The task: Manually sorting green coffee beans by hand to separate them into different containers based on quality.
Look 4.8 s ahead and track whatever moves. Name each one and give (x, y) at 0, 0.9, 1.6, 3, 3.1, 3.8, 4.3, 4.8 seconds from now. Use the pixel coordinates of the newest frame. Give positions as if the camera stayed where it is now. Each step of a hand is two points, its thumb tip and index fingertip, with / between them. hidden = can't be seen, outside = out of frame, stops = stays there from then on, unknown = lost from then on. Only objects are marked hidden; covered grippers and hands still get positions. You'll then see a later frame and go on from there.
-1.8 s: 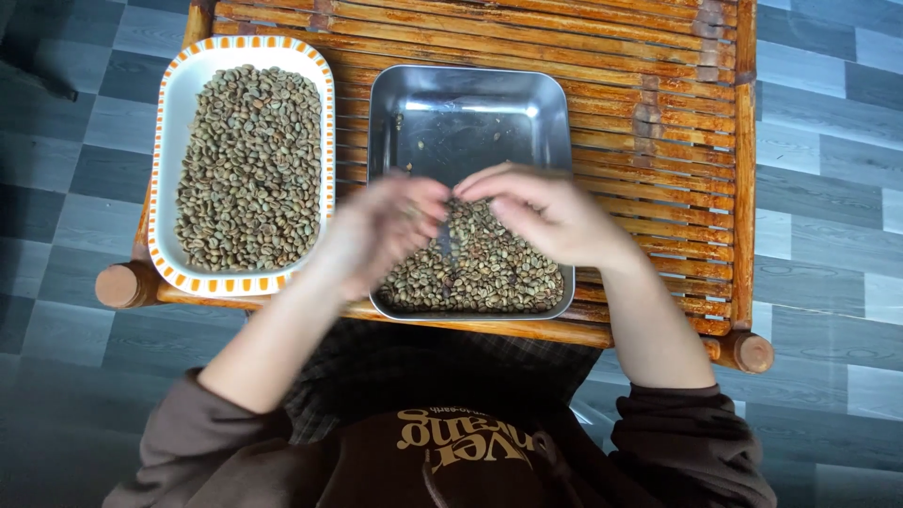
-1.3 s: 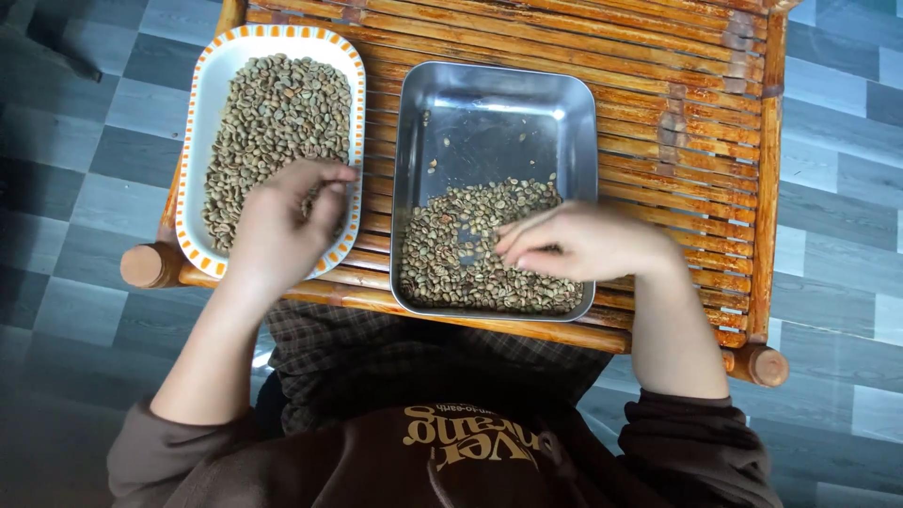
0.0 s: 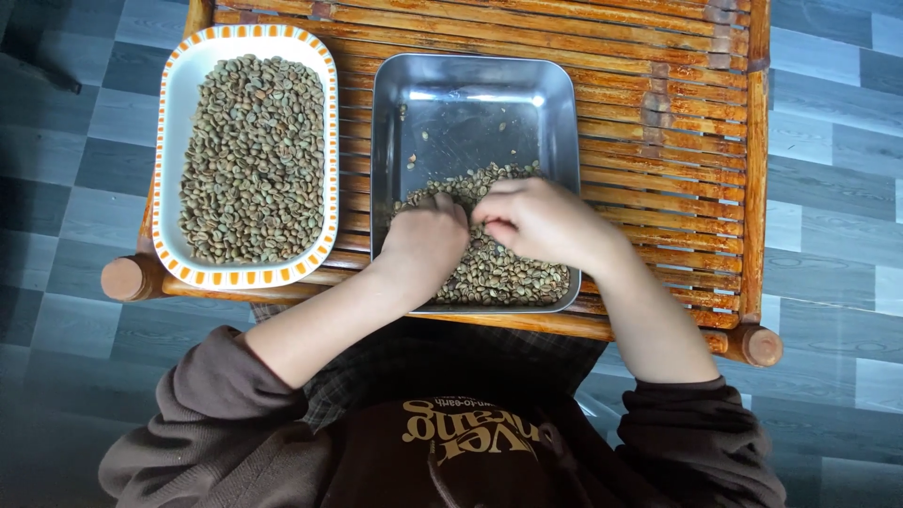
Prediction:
left hand: (442, 216)/(437, 219) (430, 220)/(459, 211) (454, 223)/(454, 225) (427, 146)/(437, 181) (403, 141)/(421, 174) (442, 206)/(441, 206) (443, 202)/(440, 205) (460, 168)/(489, 188)
right hand: (491, 224)/(478, 224) (513, 204)/(502, 213) (503, 205)/(492, 208) (496, 196)/(488, 198) (495, 201)/(488, 202) (489, 220)/(486, 218) (501, 188)/(493, 190) (499, 178)/(473, 179)

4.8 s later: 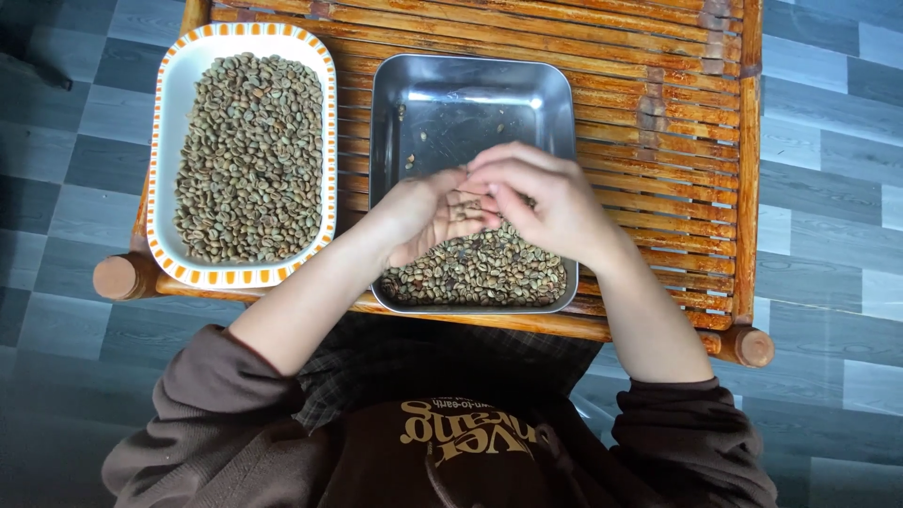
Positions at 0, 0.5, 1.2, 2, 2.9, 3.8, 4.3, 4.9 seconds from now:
left hand: (460, 168)/(488, 188) (335, 121)/(393, 147) (461, 223)/(466, 217) (415, 173)/(443, 181) (465, 217)/(456, 222) (472, 250)/(479, 235) (440, 206)/(456, 213) (464, 237)/(464, 228)
right hand: (499, 178)/(473, 179) (527, 194)/(502, 181) (503, 197)/(497, 200) (481, 228)/(474, 230) (502, 233)/(495, 234) (553, 177)/(548, 180) (521, 177)/(519, 185) (504, 253)/(497, 249)

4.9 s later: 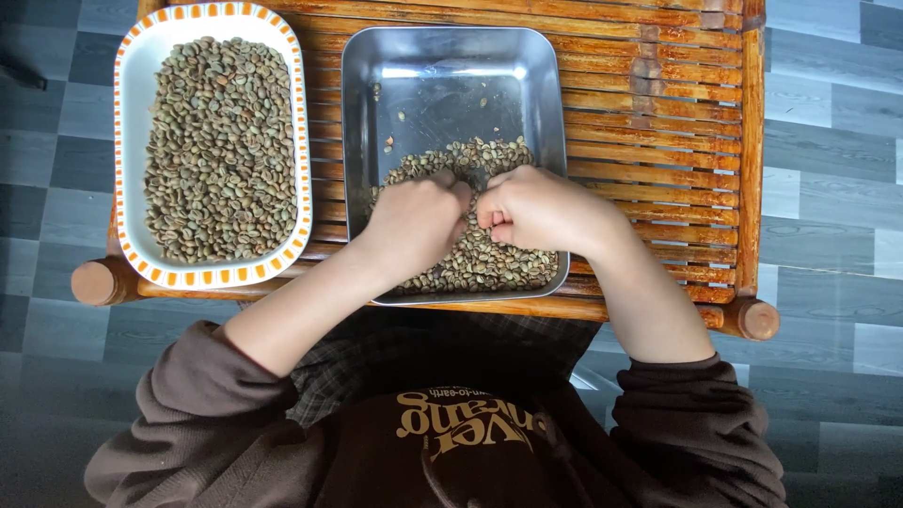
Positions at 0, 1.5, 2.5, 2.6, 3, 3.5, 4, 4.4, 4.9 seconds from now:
small bunch of green coffee beans: hidden hidden (413, 183) (422, 192) (442, 203) hidden hidden hidden hidden
left hand: (454, 218)/(454, 209) (437, 205)/(439, 209) (400, 149)/(442, 166) (406, 150)/(451, 172) (424, 160)/(466, 186) (274, 167)/(288, 171) (411, 250)/(420, 251) (459, 254)/(469, 245) (418, 211)/(442, 209)
right hand: (497, 234)/(489, 230) (491, 232)/(486, 234) (485, 210)/(483, 216) (492, 199)/(487, 205) (497, 186)/(470, 202) (480, 203)/(465, 201) (483, 223)/(467, 229) (497, 183)/(486, 188) (492, 213)/(483, 215)

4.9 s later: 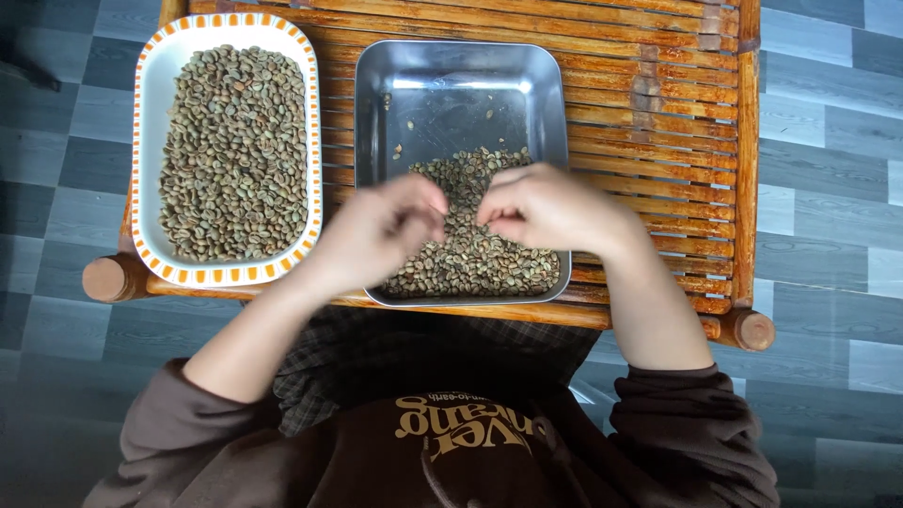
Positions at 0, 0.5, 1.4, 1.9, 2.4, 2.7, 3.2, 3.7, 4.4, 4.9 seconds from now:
left hand: (422, 219)/(445, 217) (422, 220)/(443, 219) (414, 211)/(414, 203) (446, 247)/(452, 242) (458, 228)/(462, 229) (449, 226)/(453, 225) (444, 221)/(444, 219) (473, 229)/(473, 232) (467, 220)/(461, 222) (444, 212)/(445, 221)
right hand: (493, 223)/(484, 224) (482, 232)/(477, 239) (476, 241)/(467, 244) (487, 230)/(479, 230) (521, 201)/(511, 216) (500, 227)/(492, 235) (493, 245)/(493, 245) (512, 200)/(507, 206) (504, 238)/(500, 235) (502, 240)/(496, 239)

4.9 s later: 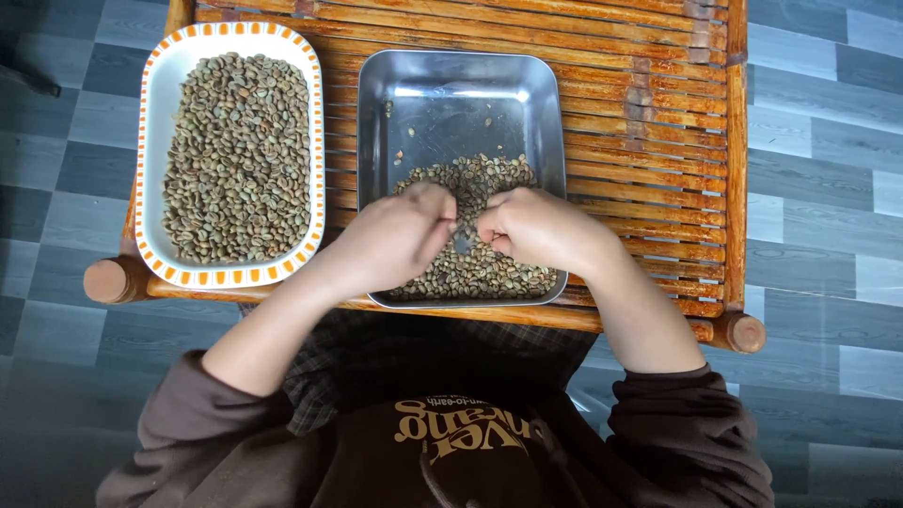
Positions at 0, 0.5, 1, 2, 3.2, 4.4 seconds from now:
small bunch of green coffee beans: hidden (427, 225) (454, 219) hidden hidden hidden
left hand: (441, 217)/(442, 227) (423, 194)/(437, 196) (442, 172)/(478, 195) (471, 240)/(480, 222) (309, 168)/(315, 152) (463, 211)/(471, 196)
right hand: (497, 245)/(491, 244) (495, 228)/(497, 225) (475, 204)/(473, 208) (535, 231)/(525, 233) (482, 224)/(460, 218) (521, 157)/(505, 165)

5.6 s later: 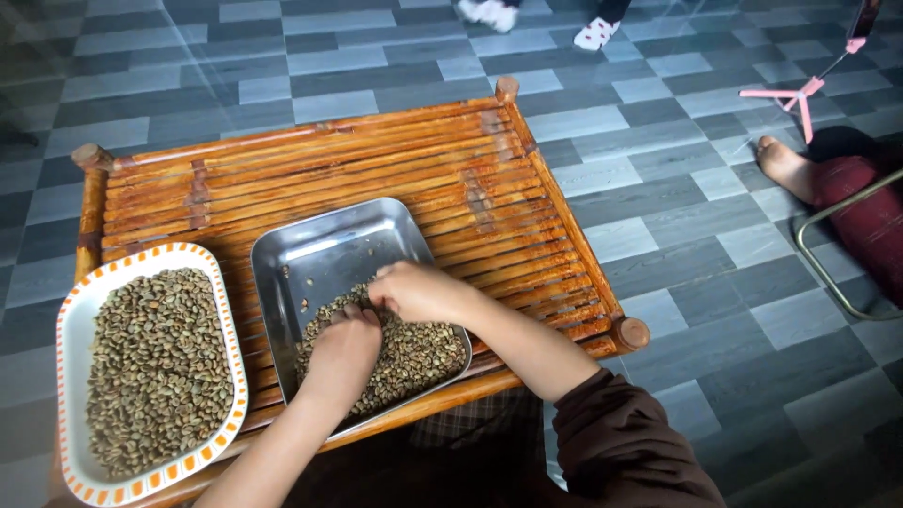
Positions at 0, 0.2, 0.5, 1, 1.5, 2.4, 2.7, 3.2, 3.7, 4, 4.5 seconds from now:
left hand: (358, 324)/(350, 327) (358, 324)/(351, 325) (358, 336)/(354, 319) (329, 314)/(357, 301) (352, 337)/(382, 314) (355, 313)/(356, 312) (354, 313)/(353, 312) (221, 336)/(216, 330) (336, 309)/(325, 294) (337, 299)/(334, 288) (331, 316)/(325, 302)
right hand: (395, 301)/(388, 307) (392, 312)/(384, 316) (402, 318)/(400, 320) (397, 286)/(391, 294) (395, 286)/(379, 297) (383, 291)/(385, 292) (381, 287)/(387, 286) (379, 321)/(366, 316) (380, 315)/(380, 316) (384, 298)/(376, 303) (379, 276)/(368, 272)

